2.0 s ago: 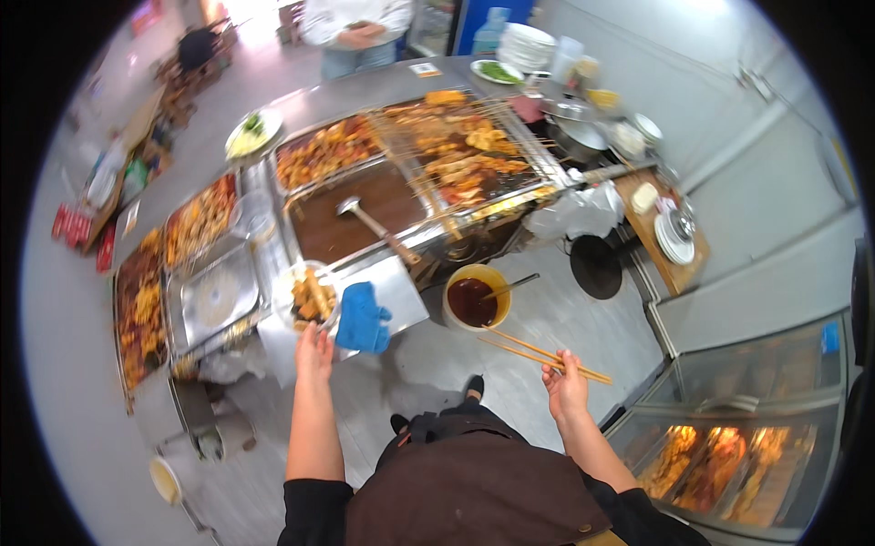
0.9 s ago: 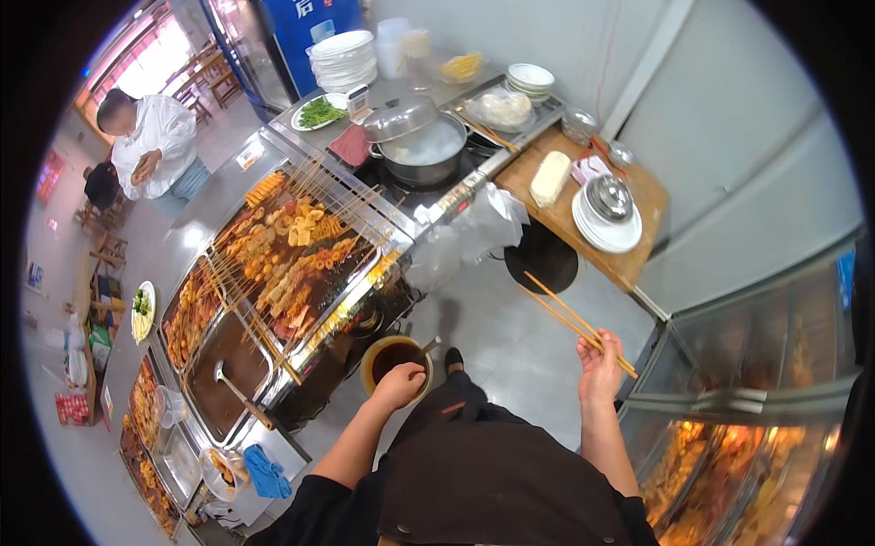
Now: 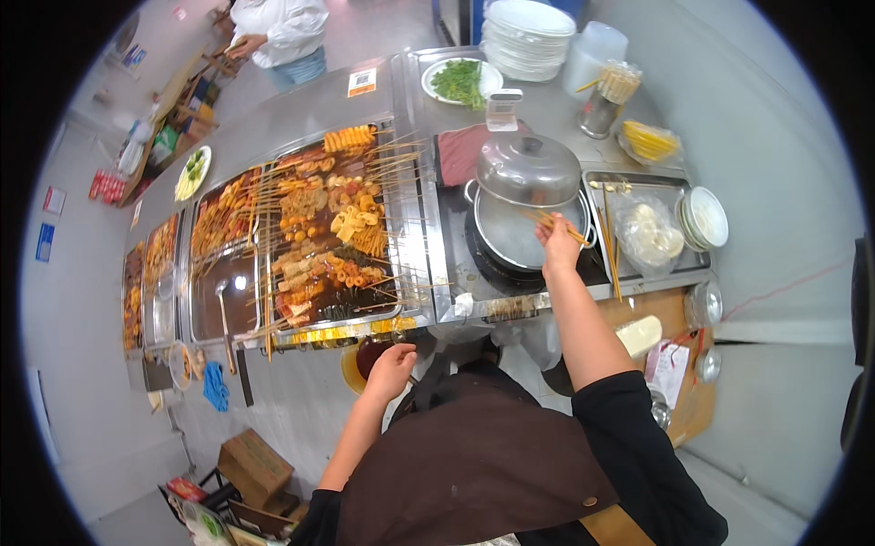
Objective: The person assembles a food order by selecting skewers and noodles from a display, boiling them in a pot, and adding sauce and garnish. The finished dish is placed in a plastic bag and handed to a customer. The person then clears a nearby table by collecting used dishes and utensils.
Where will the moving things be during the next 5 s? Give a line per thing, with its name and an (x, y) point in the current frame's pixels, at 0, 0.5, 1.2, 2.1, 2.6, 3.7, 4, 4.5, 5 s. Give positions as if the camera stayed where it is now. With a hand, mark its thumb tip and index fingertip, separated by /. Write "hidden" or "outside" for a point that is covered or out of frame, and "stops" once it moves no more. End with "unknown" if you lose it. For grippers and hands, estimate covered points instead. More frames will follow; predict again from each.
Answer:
clear plastic food bowl: (183, 364) (183, 364) (183, 364) (183, 364) (183, 364) (181, 367) (291, 354) (398, 336) (422, 332)
pair of wooden chopsticks: (554, 224) (582, 235) (552, 237) (576, 242) (585, 256) (589, 271) (574, 255) (587, 229) (568, 245)
left hand: (414, 354)/(412, 348) (435, 346)/(432, 342) (438, 346)/(434, 342) (319, 365)/(320, 361) (202, 381)/(209, 380) (185, 394)/(191, 387) (278, 391)/(285, 371) (376, 372)/(379, 353) (406, 368)/(406, 347)
right hand: (559, 214)/(552, 216) (580, 228)/(580, 230) (553, 230)/(548, 232) (612, 244)/(601, 241) (613, 257)/(606, 251) (615, 274)/(612, 269) (607, 257)/(602, 254) (596, 221)/(591, 223) (567, 231)/(566, 235)

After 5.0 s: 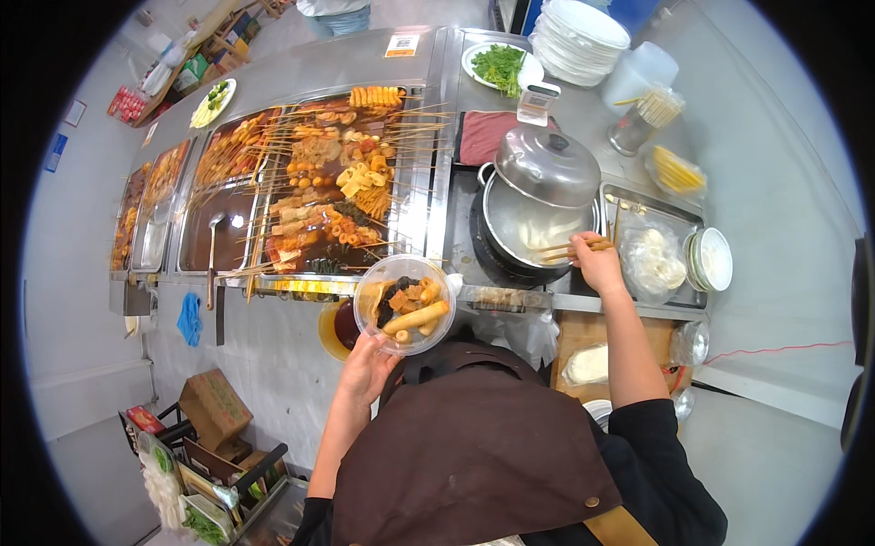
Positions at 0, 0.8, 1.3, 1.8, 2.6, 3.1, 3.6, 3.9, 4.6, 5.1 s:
clear plastic food bowl: (405, 303) (419, 299) (418, 293) (417, 295) (423, 296) (424, 295) (420, 298) (423, 298) stops
pair of wooden chopsticks: (571, 250) (559, 227) (582, 248) (605, 259) (566, 253) (607, 261) (604, 262) (598, 264) (586, 256) (592, 242)
left hand: (381, 337)/(386, 316) (396, 332)/(400, 312) (394, 328)/(401, 311) (394, 328)/(400, 311) (398, 330)/(405, 313) stops
right hand: (573, 236)/(571, 240) (567, 219)/(560, 222) (587, 239)/(584, 240) (625, 260)/(617, 254) (566, 243)/(563, 247) (627, 264)/(618, 259) (626, 264)/(616, 259) (618, 263)/(609, 259) (606, 256)/(595, 252) (603, 237)/(595, 233)

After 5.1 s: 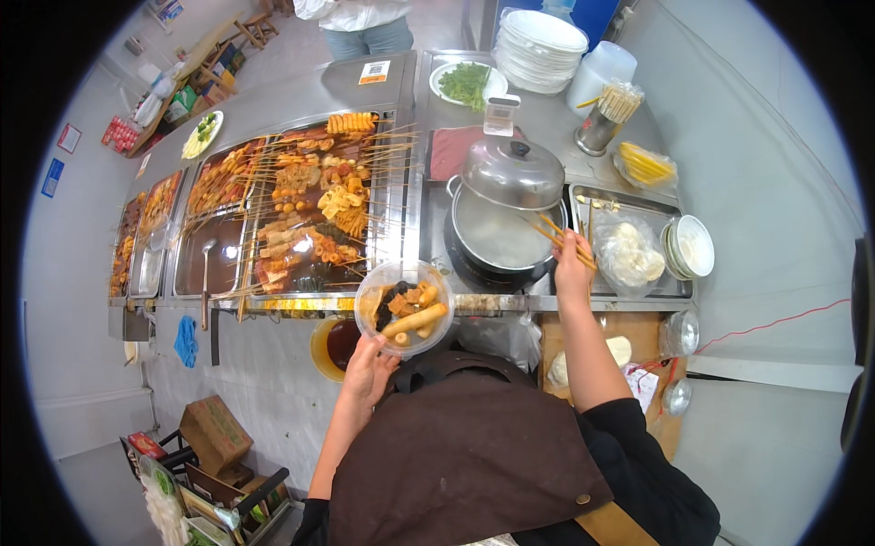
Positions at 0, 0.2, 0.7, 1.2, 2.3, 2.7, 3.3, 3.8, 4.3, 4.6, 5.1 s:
pair of wooden chopsticks: (562, 240) (530, 243) (587, 253) (546, 232) (582, 252) (580, 261) (571, 266) (566, 266) (562, 265) (543, 262) (588, 254)
right hand: (571, 234)/(564, 232) (531, 232)/(525, 235) (597, 246)/(592, 245) (550, 221)/(542, 220) (604, 255)/(594, 251) (601, 261)/(590, 257) (590, 261)/(579, 259) (588, 263)/(577, 261) (582, 261)/(571, 260) (555, 253)/(545, 252) (600, 249)/(592, 246)

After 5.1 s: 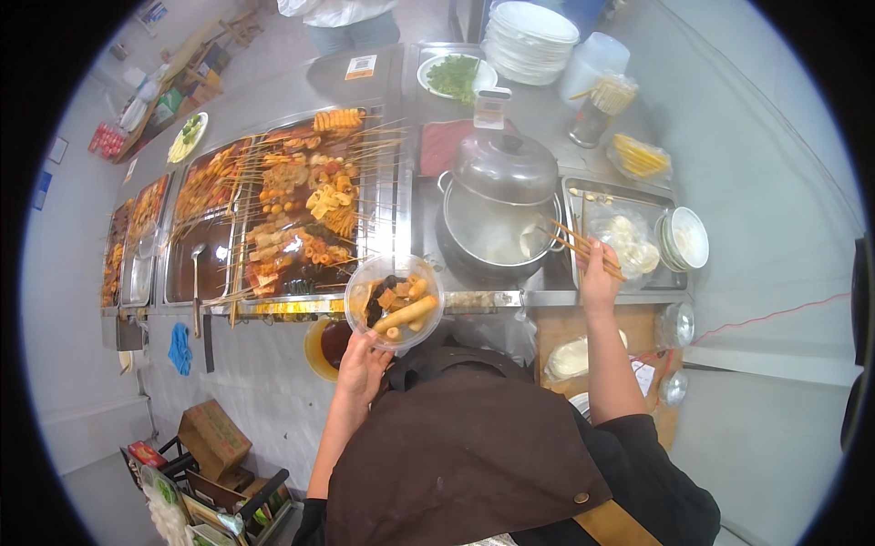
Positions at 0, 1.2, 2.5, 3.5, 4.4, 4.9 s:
pair of wooden chopsticks: (582, 248) (562, 234) (570, 247) (558, 243) (563, 273) (557, 277)
right hand: (596, 243)/(587, 240) (558, 225)/(557, 225) (586, 238)/(576, 236) (549, 236)/(550, 237) (587, 279)/(579, 277) (578, 289)/(571, 285)

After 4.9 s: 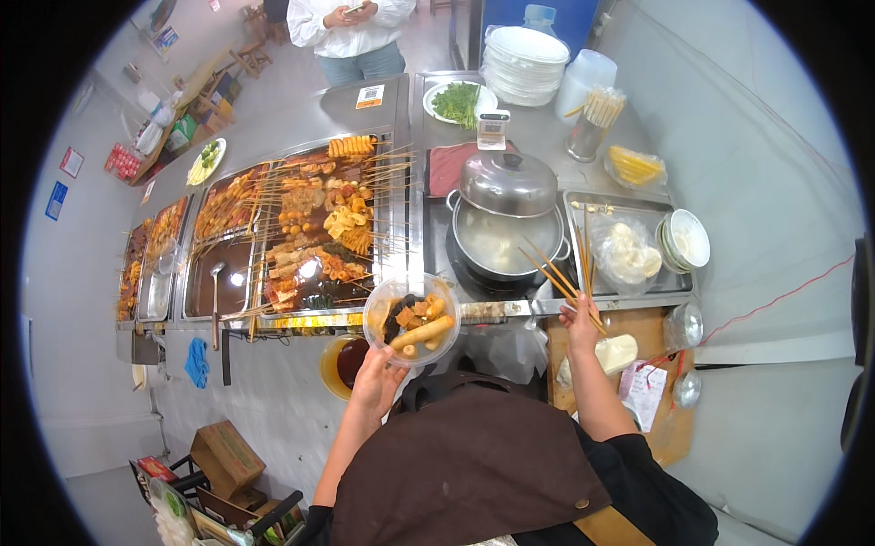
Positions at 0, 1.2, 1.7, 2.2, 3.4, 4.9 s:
clear plastic food bowl: (412, 319) (389, 349) (387, 337) (351, 335) (325, 370) (443, 320)
pair of wooden chopsticks: (563, 285) (553, 281) (557, 281) (475, 355) (410, 334) (382, 306)
pair of long thick wooden chopsticks: (585, 251) (585, 251) (585, 251) (585, 251) (585, 251) (610, 276)
left hand: (387, 348)/(391, 332) (361, 376)/(368, 354) (361, 366)/(368, 349) (325, 369)/(336, 352) (309, 406)/(314, 384) (419, 345)/(418, 329)
right hand: (584, 295)/(578, 293) (573, 295)/(567, 293) (596, 312)/(582, 309) (506, 340)/(500, 333) (407, 335)/(409, 332) (622, 268)/(624, 266)

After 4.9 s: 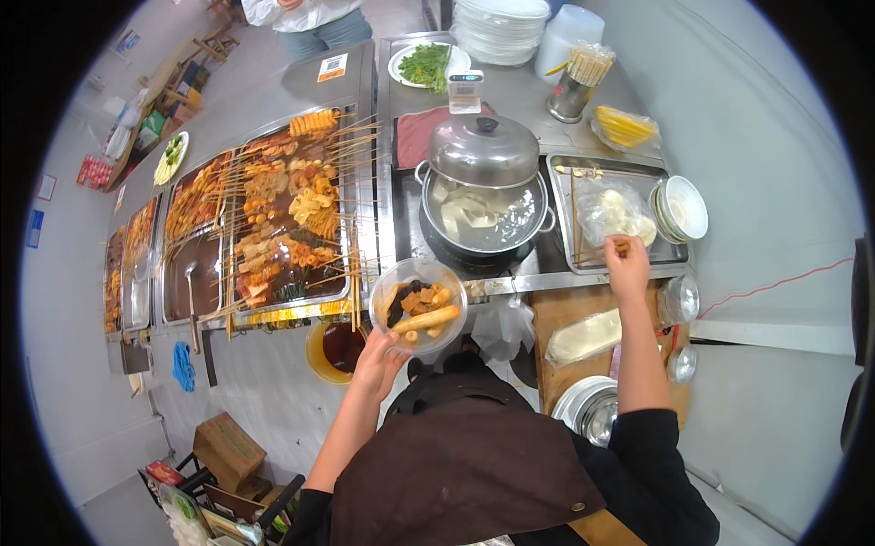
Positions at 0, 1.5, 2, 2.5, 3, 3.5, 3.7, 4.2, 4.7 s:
clear plastic food bowl: (418, 306) (426, 267) (423, 264) (421, 265) (419, 270) (420, 300) (411, 313) (382, 336) (354, 351)
pair of long thick wooden chopsticks: (600, 250) (527, 231) (518, 259) (522, 224) (540, 267) (578, 232) hidden hidden hidden
domed metal pot lid: (484, 149) (484, 149) (484, 149) (484, 149) (484, 149) (484, 149) (484, 149) (484, 169) (482, 193)
left hand: (393, 335)/(393, 315) (409, 285)/(391, 287) (404, 284)/(392, 282) (401, 286)/(398, 279) (398, 293)/(399, 283) (392, 329)/(398, 314) (385, 342)/(392, 324) (362, 372)/(364, 349) (333, 386)/(337, 360)
right hand: (614, 241)/(615, 239) (549, 219)/(538, 222) (530, 246)/(518, 247) (544, 210)/(535, 213) (578, 259)/(566, 259) (590, 265)/(579, 264) (547, 184)/(550, 177) (482, 144)/(484, 133) (482, 174)/(488, 155)

